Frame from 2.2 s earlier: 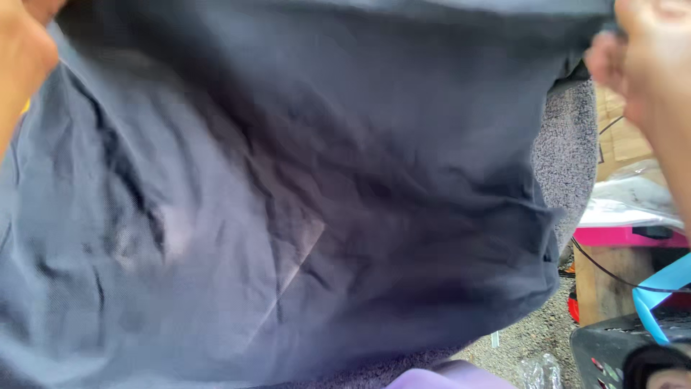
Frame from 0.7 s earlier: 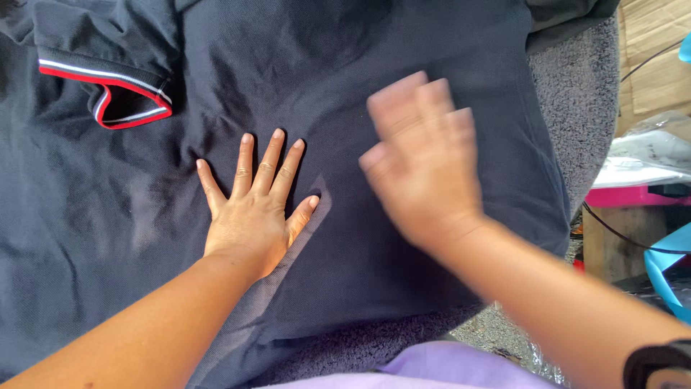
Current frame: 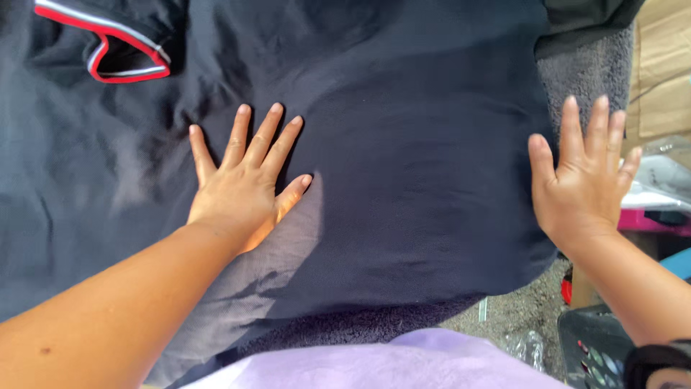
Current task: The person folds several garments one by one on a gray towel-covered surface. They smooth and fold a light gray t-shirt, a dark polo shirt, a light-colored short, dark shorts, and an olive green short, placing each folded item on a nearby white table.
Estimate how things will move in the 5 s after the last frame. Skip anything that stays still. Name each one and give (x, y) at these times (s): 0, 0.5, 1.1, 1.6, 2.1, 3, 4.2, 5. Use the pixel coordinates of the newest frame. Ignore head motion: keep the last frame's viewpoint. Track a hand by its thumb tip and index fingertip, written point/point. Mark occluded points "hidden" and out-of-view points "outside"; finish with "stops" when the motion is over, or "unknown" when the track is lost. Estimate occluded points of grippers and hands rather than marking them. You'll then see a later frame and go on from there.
dark navy polo shirt with red and white trim: (292, 140) (292, 140) (233, 171) (234, 188) (267, 104) (273, 101) (288, 193) (293, 158)
left hand: (308, 178)/(296, 113) (271, 212)/(254, 157) (97, 298)/(21, 319) (17, 370)/(43, 340) outside outside (137, 187)/(119, 188) (178, 168)/(153, 178)
right hand: (520, 141)/(556, 93) (338, 270)/(339, 214) (543, 237)/(537, 249) (570, 226)/(575, 245) (585, 96)/(562, 105) (611, 125)/(610, 124) (251, 134)/(255, 106) (261, 267)/(219, 213)

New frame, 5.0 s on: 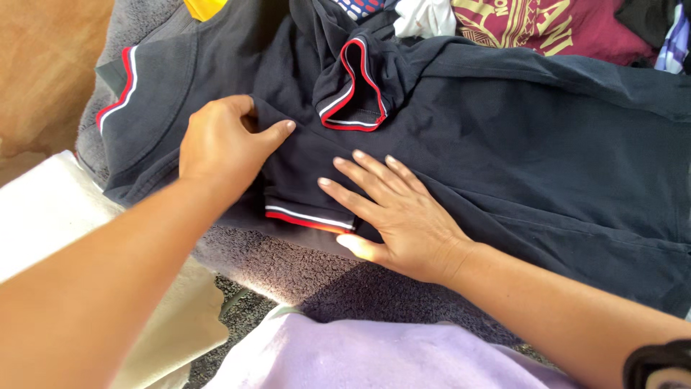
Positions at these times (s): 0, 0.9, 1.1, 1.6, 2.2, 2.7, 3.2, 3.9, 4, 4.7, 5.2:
dark navy polo shirt with red and white trim: (405, 151) (401, 144) (386, 142) (402, 156) (392, 172) (370, 176) (373, 185) (389, 182) (389, 182) (364, 201) (357, 198)
left hand: (289, 127)/(260, 129) (336, 83)/(304, 60) (334, 30)/(300, 48) outside (233, 64)/(256, 71) (201, 133)/(204, 162) (214, 79)/(182, 84) (302, 85)/(277, 50) (305, 82)/(279, 46) (246, 56)/(283, 100) (278, 146)/(271, 107)
right hand: (341, 244)/(323, 179) (463, 137)/(464, 107) (591, 84)/(552, 100) outside/(687, 101) outside (659, 303)/(645, 301) (596, 229)/(629, 208) (623, 187)/(665, 156) (638, 175)/(683, 147) (334, 141)/(331, 121) (340, 144)/(378, 88)

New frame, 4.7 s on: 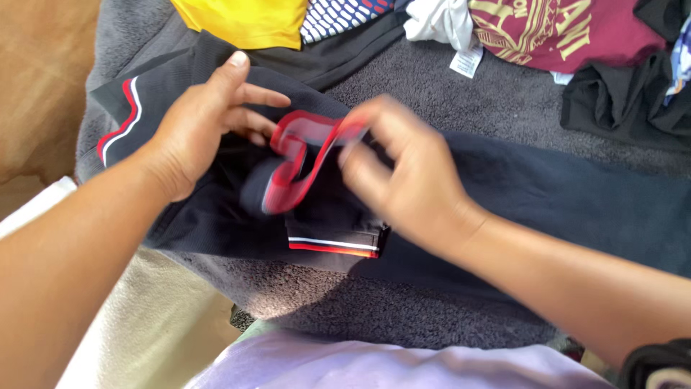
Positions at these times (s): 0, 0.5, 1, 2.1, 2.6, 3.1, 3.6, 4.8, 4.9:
dark navy polo shirt with red and white trim: (373, 205) (364, 201) (367, 196) (368, 196) (359, 195) (348, 190) (346, 186) (374, 181) (374, 181)
left hand: (244, 66)/(284, 106) (288, 163)/(274, 118) (286, 121)/(297, 144) (279, 163)/(286, 101) (276, 149)/(295, 145) (263, 170)/(293, 135) (259, 146)/(272, 150) (310, 172)/(296, 103) (310, 174)/(295, 108)
right hand: (348, 158)/(343, 135) (350, 154)/(383, 89) (338, 157)/(344, 138) (330, 127)/(352, 163) (304, 87)/(312, 98) (300, 140)/(290, 135) (301, 97)/(302, 98) (420, 207)/(450, 157) (492, 215)/(527, 173)

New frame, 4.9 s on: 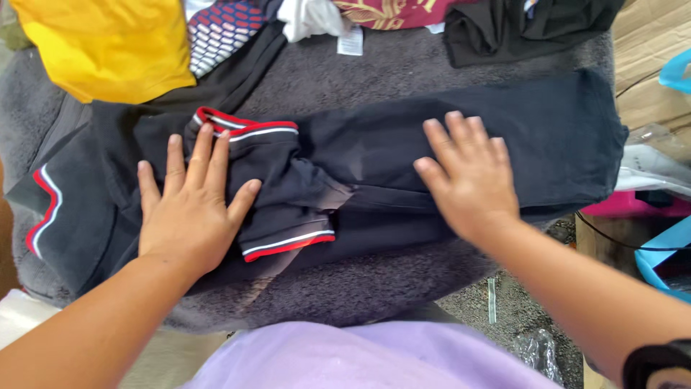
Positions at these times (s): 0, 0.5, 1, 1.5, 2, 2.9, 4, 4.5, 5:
dark navy polo shirt with red and white trim: (318, 173) (352, 176) (375, 147) (356, 153) (505, 149) (398, 187) (288, 195) (332, 84) (405, 147)
left hand: (254, 189)/(219, 135) (324, 166)/(285, 111) (415, 141)/(389, 87) (442, 187)/(413, 147) (548, 146)/(519, 130) (334, 262)/(274, 206) (173, 142)/(228, 163) (262, 55)/(265, 40) (334, 95)/(312, 97)
right hand: (423, 168)/(436, 124) (571, 133)/(588, 133) (446, 143)/(442, 103) (493, 130)/(480, 133) (660, 28)/(629, 5) (459, 116)/(468, 104) (315, 185)/(314, 155) (416, 74)/(407, 72) (463, 138)/(445, 144)

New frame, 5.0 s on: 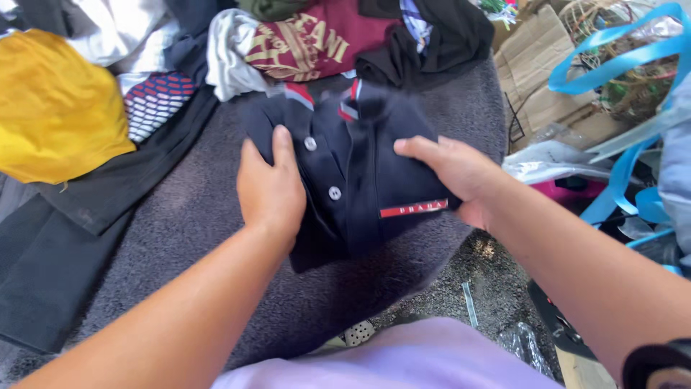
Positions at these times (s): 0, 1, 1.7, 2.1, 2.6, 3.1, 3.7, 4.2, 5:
dark navy polo shirt with red and white trim: (351, 168) (372, 361) hidden hidden hidden hidden hidden hidden hidden
light beige ruffled shorts: outside outside outside outside outside outside outside outside (355, 157)
left hand: (283, 134)/(267, 139) (211, 381)/(218, 367) unknown
right hand: (402, 152)/(393, 160) (386, 280)/(362, 264) unknown

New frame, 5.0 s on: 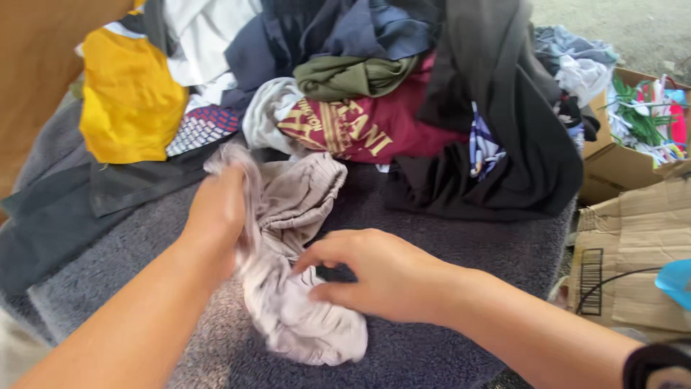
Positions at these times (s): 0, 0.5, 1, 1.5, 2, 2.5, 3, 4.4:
light beige ruffled shorts: (286, 249) (290, 251) (281, 248) (267, 250) (343, 165) (322, 203) (298, 138) (285, 260)
left hand: (245, 168)/(261, 180) (230, 240)/(224, 224) (289, 267)/(309, 218) (269, 241)/(285, 229) (255, 227)/(259, 200) (254, 272)/(210, 245) (255, 162)/(205, 114) (227, 324)/(231, 300)
right hand: (312, 291)/(302, 264) (332, 205)/(337, 208) (347, 242)/(326, 185) (393, 237)/(381, 207) (420, 209)/(393, 184) (401, 246)/(420, 249) (266, 176)/(264, 107) (340, 301)/(320, 279)

